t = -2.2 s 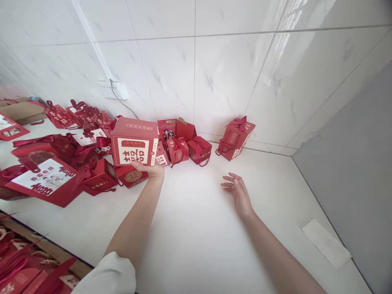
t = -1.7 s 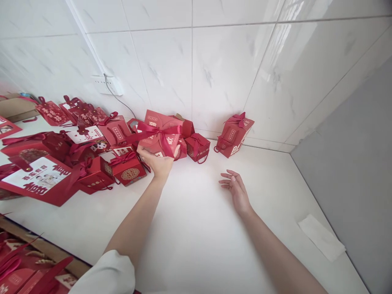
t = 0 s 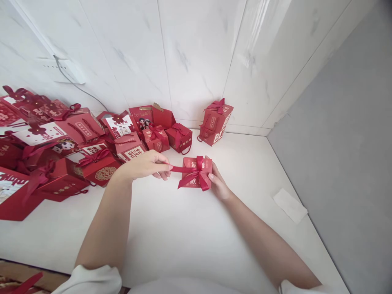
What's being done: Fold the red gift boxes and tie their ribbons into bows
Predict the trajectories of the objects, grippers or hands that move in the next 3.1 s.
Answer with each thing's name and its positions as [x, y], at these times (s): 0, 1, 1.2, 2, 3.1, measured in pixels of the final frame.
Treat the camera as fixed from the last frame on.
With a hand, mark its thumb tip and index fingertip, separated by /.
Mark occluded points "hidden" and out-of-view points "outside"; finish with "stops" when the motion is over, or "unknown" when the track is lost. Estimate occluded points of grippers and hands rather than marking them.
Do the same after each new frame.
tall red gift box with ribbon bow: [197, 173] [195, 173] [194, 174] [188, 150] [198, 156]
left hand: [175, 168]/[171, 175] [193, 171]/[193, 156] [185, 171]/[191, 157] [193, 165]/[173, 146] [184, 155]/[193, 153]
right hand: [209, 173]/[206, 158] [206, 174]/[205, 157] [206, 174]/[205, 157] [223, 159]/[216, 152] [211, 166]/[212, 154]

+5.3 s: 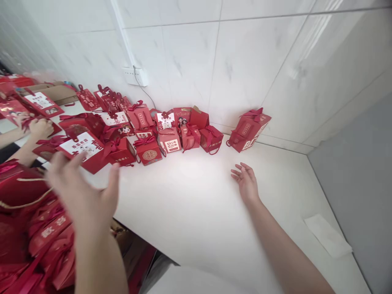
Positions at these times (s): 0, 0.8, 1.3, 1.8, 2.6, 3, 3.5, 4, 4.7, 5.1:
squat red gift box with ribbon bow: [190, 137] [190, 137] [190, 137] [190, 137] [207, 170] [218, 176] [218, 177] [220, 174] [209, 174] [205, 175]
left hand: [135, 164]/[108, 145] [197, 135]/[185, 121] unknown
right hand: [242, 167]/[242, 165] [240, 164]/[239, 161] [239, 165]/[239, 161] [238, 165]/[238, 162] [243, 163]/[240, 160] [244, 163]/[240, 161] [242, 164]/[239, 161] [241, 164]/[239, 161] [191, 193]/[194, 191] [208, 197]/[202, 192]

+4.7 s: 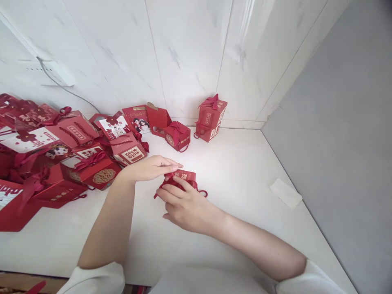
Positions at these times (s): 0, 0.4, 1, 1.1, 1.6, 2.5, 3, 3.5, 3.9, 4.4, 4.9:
squat red gift box with ribbon bow: [181, 183] [174, 186] [175, 190] [174, 190] [177, 189] [180, 188] [186, 182] [187, 181] [183, 183] [183, 184] [185, 186]
left hand: [179, 168]/[182, 170] [177, 174]/[176, 177] [179, 179]/[174, 185] [179, 180]/[170, 186] [179, 177]/[172, 185] [183, 189]/[167, 181] [191, 181]/[176, 177] [189, 185]/[180, 177] [192, 179]/[187, 176] [189, 181]/[189, 180] [190, 181]/[190, 182]
right hand: [165, 215]/[169, 209] [182, 217]/[175, 212] [177, 217]/[167, 209] [183, 214]/[172, 211] [175, 209]/[170, 203] [191, 255]/[174, 228] [205, 166]/[206, 172] [198, 175]/[197, 180] [196, 175]/[198, 184] [197, 175]/[200, 183] [198, 173]/[200, 181]

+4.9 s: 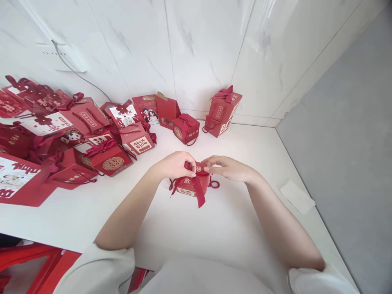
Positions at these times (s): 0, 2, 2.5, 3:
squat red gift box with ribbon bow: [192, 180] [204, 163] [206, 161] [210, 168]
left hand: [196, 175]/[196, 175] [205, 176]/[189, 144] [209, 173]/[200, 148] unknown
right hand: [205, 167]/[207, 176] [208, 171]/[214, 151] [226, 175]/[230, 162] [213, 179]/[226, 155]

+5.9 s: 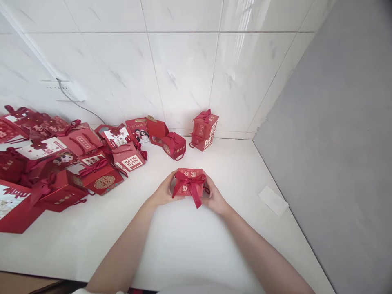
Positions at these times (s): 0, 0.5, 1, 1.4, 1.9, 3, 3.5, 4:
squat red gift box with ribbon bow: [189, 183] [191, 184] [190, 187] [191, 184] [194, 189] [192, 191] [190, 190] [188, 185]
right hand: [195, 198]/[201, 170] [194, 197]/[202, 168] [194, 198]/[202, 170] [193, 200]/[201, 175] [196, 206]/[202, 181] [194, 207]/[199, 184] [192, 206]/[200, 177] [194, 200]/[201, 177]

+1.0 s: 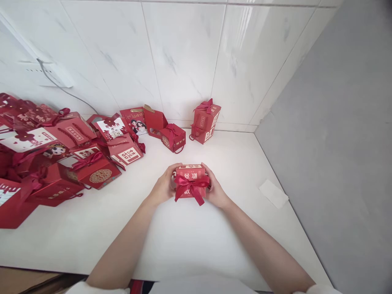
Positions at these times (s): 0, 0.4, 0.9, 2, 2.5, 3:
right hand: [194, 193]/[203, 164] [193, 195]/[201, 169] [196, 200]/[202, 175] [195, 201]/[199, 178] [193, 200]/[201, 171] [194, 195]/[201, 171]

